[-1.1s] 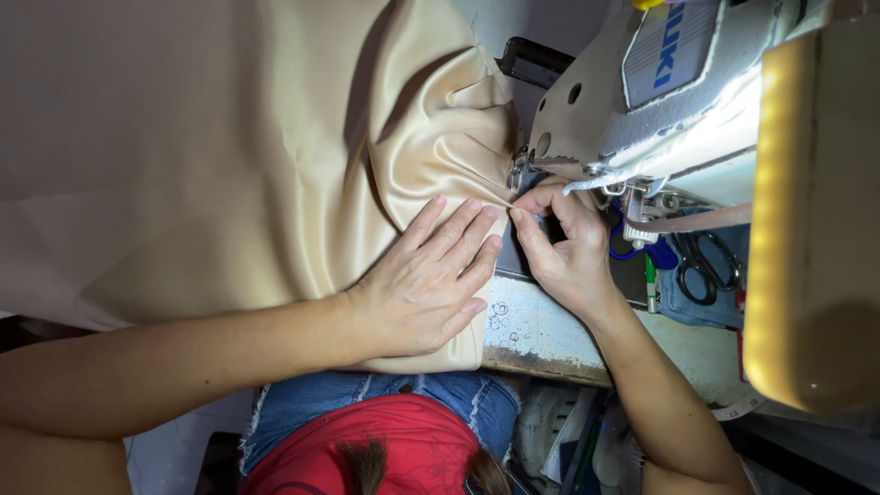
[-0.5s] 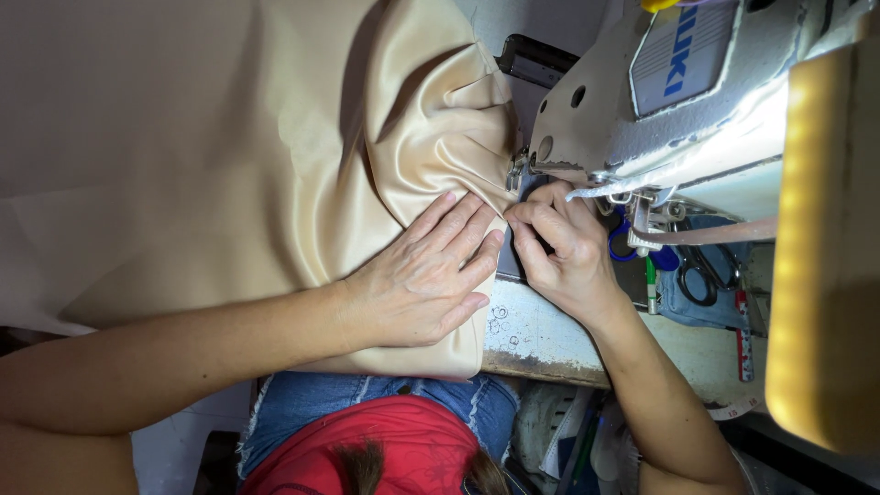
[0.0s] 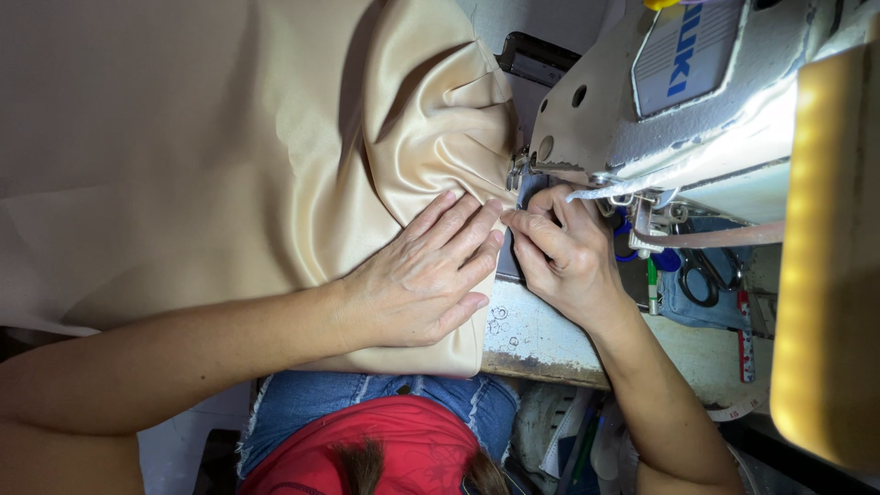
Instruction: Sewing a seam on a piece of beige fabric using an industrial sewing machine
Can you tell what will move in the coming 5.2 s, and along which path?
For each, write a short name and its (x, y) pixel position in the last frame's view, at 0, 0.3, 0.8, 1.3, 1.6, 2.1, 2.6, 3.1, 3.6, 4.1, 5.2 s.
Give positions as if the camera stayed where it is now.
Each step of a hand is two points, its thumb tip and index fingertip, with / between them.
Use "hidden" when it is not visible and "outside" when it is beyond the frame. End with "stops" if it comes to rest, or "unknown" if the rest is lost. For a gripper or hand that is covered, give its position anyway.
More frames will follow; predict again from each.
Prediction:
left hand: (488, 302)/(499, 240) (489, 304)/(500, 242) (489, 300)/(499, 239) (488, 298)/(498, 235) (489, 297)/(497, 222) (490, 301)/(494, 227) (488, 300)/(495, 232) (487, 299)/(494, 230) (490, 298)/(499, 227) (493, 292)/(501, 219) (497, 275)/(497, 202)
right hand: (516, 221)/(508, 225) (525, 221)/(507, 222) (527, 224)/(508, 221) (532, 237)/(504, 226) (536, 245)/(505, 224) (538, 246)/(506, 222) (540, 246)/(507, 221) (538, 235)/(511, 218) (536, 248)/(506, 219) (541, 246)/(511, 209) (537, 239)/(515, 196)

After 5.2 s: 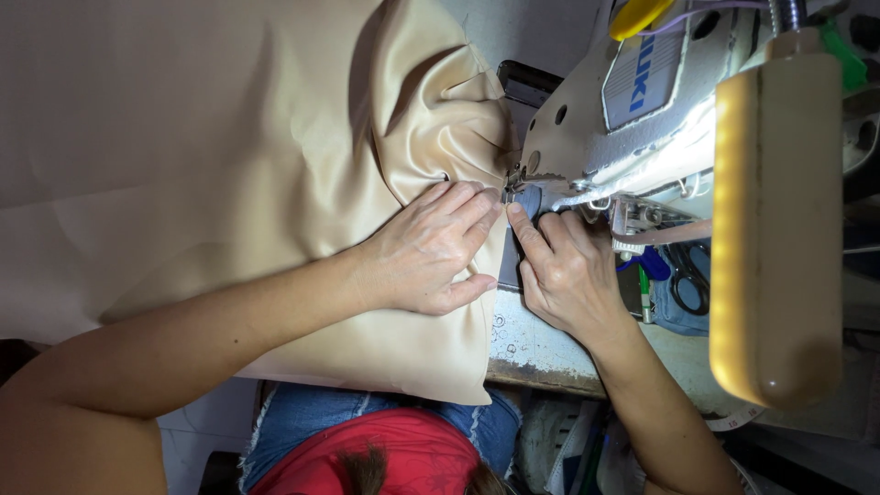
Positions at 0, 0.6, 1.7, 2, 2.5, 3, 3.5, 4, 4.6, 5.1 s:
beige satin fabric: (300, 182) (307, 180) (302, 168) (286, 163) (234, 125) (223, 135) (220, 137) (221, 140) (232, 143) (196, 146)
blue thread snips: (650, 263) (650, 263) (650, 263) (650, 263) (650, 263) (650, 263) (650, 263) (650, 263) (650, 263) (601, 224)
left hand: (494, 283)/(493, 214) (497, 281)/(496, 226) (498, 255)/(494, 205) (494, 249)/(495, 203) (475, 186)/(487, 188) (472, 186)/(489, 190) (471, 185)/(481, 192) (467, 183)/(484, 191) (491, 149)/(506, 145) (468, 129)/(476, 110)
right hand: (532, 249)/(510, 209) (548, 241)/(516, 205) (549, 240)/(522, 213) (552, 234)/(527, 214) (564, 241)/(545, 226) (699, 313)/(672, 270) (734, 273)/(844, 189) (657, 253)/(656, 273) (762, 289)/(752, 263) (581, 236)/(617, 205)

